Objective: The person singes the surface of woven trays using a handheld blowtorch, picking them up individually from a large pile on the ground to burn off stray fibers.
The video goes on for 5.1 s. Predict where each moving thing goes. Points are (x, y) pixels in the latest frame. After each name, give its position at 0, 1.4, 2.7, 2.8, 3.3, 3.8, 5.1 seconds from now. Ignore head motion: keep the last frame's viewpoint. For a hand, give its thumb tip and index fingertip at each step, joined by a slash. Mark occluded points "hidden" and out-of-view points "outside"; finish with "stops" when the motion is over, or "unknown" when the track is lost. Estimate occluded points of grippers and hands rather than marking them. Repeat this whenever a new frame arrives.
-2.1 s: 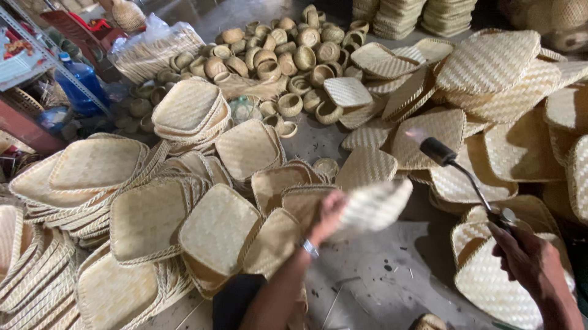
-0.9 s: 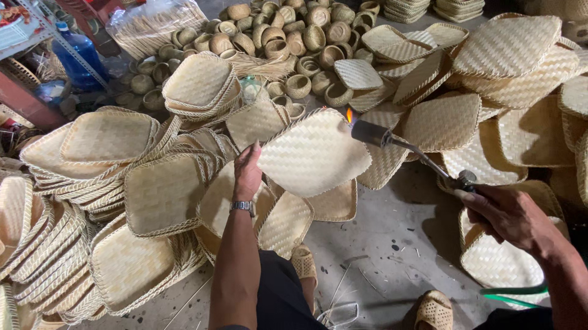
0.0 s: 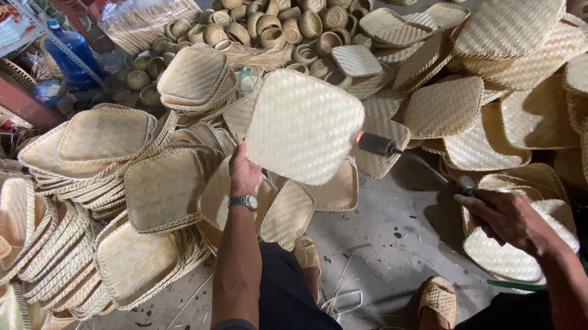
handheld blowtorch: (428, 166) (388, 193) (423, 157) (423, 156) (435, 142) (430, 114) (449, 111)
pale square woven tray: (304, 126) (310, 122) (292, 101) (295, 100) (307, 99) (325, 109) (364, 160)
left hand: (239, 141)/(248, 133) (259, 139)/(263, 135) (318, 161)/(319, 155) (318, 163)/(319, 156) (322, 174)/(322, 169) (329, 178)/(329, 181) (380, 205)/(369, 173)
right hand: (463, 200)/(471, 217) (425, 216)/(425, 222) (446, 190)/(454, 210) (446, 190)/(453, 211) (457, 177)/(463, 185) (451, 146)/(461, 156) (412, 161)/(420, 163)

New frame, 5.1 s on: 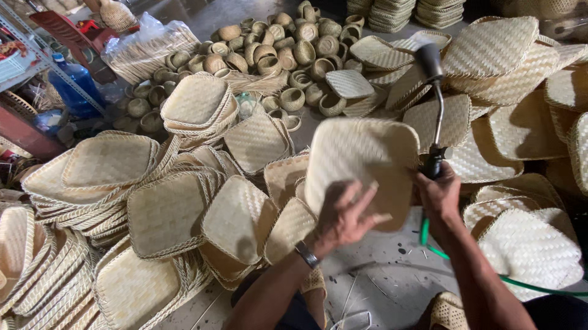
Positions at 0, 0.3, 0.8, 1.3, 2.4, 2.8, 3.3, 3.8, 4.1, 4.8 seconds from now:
handheld blowtorch: (439, 124) (406, 136) (399, 175) (367, 196) (388, 136) (381, 167) (415, 146) (423, 144) (410, 151) (534, 145)
pale square woven tray: (362, 172) (378, 212) (348, 183) (313, 136) (314, 137) (311, 133) (311, 143) (310, 145) (313, 155) (344, 249)
left hand: (381, 215)/(368, 185) (329, 177)/(327, 155) (304, 171)/(307, 171) (274, 159)/(277, 155) (272, 158)/(277, 153) (268, 156)/(270, 151) (263, 158)/(268, 154) (261, 156)/(264, 151) (267, 160)/(270, 154) (326, 207)/(319, 217)
right hand: (408, 172)/(416, 174) (413, 188)/(418, 180) (420, 199)/(426, 212) (392, 228)/(400, 228) (403, 163)/(414, 163) (407, 198)/(405, 194) (434, 175)/(443, 191) (449, 174)/(461, 197) (435, 177)/(449, 198) (542, 179)/(539, 204)

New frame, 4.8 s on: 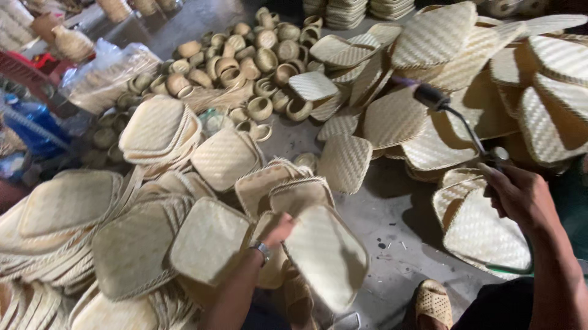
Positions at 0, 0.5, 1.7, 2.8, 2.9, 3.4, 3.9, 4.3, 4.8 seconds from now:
handheld blowtorch: (472, 136) (574, 122) (483, 136) (478, 132) (474, 135) (463, 138) (456, 139) (452, 141) (445, 144)
pale square woven tray: (326, 257) (353, 55) stops
square woven tray with tan rim: hidden hidden hidden hidden hidden hidden (316, 212) (316, 212) (311, 226)
beige woven tray: (301, 197) (301, 197) (301, 197) (298, 211) (301, 217) (298, 218) (291, 211) (291, 213) (246, 319)
left hand: (301, 218)/(296, 228) (363, 111)/(347, 107) (273, 224)/(264, 222) (293, 210)/(286, 193) (294, 209)/(288, 195) (294, 211)/(293, 203) (295, 214)/(295, 204) (300, 218)/(304, 209) (318, 239)/(317, 235)
right hand: (484, 167)/(486, 190) (564, 163)/(552, 190) (490, 176)/(492, 202) (490, 180)/(495, 201) (486, 180)/(492, 199) (479, 180)/(486, 200) (475, 181)/(481, 200) (470, 182)/(476, 197) (463, 183)/(467, 197)

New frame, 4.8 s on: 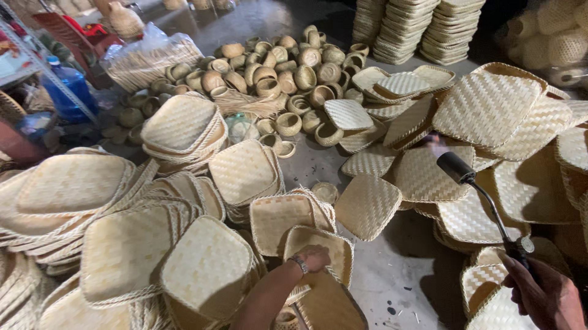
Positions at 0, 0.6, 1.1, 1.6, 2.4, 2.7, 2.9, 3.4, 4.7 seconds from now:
handheld blowtorch: (493, 209) (460, 212) (379, 250) (384, 243) (404, 206) (404, 205) (401, 200) (355, 196) (364, 202)
square woven tray with tan rim: (320, 255) (327, 211) (286, 167) (289, 169) (302, 181) (304, 185) (308, 189) (312, 197) (330, 255)
left hand: (324, 269)/(323, 265) (289, 205)/(290, 207) (248, 198)/(251, 192) (243, 197)/(249, 190) (251, 197)/(259, 193) (254, 198)/(261, 194) (257, 199)/(263, 196) (262, 201)/(267, 199) (302, 220)/(302, 211)
right hand: (507, 259)/(509, 275) (477, 262)/(481, 275) (401, 288)/(405, 280) (407, 278)/(413, 271) (420, 246)/(436, 250) (422, 244)/(435, 250) (418, 239)/(429, 245) (381, 232)/(387, 230) (382, 258)/(396, 248)

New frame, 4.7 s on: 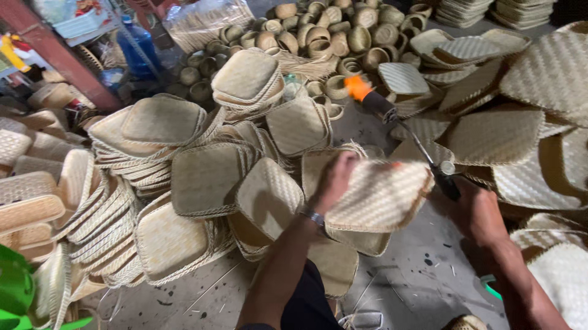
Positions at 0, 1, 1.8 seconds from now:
handheld blowtorch: (419, 147) (529, 118) (426, 149)
square woven tray with tan rim: (379, 195) (433, 175) (362, 155)
left hand: (353, 164)/(353, 156) (363, 181)/(367, 178) (326, 151)/(324, 143)
right hand: (433, 199)/(447, 191) (499, 164)/(503, 177) (453, 183)/(460, 205)

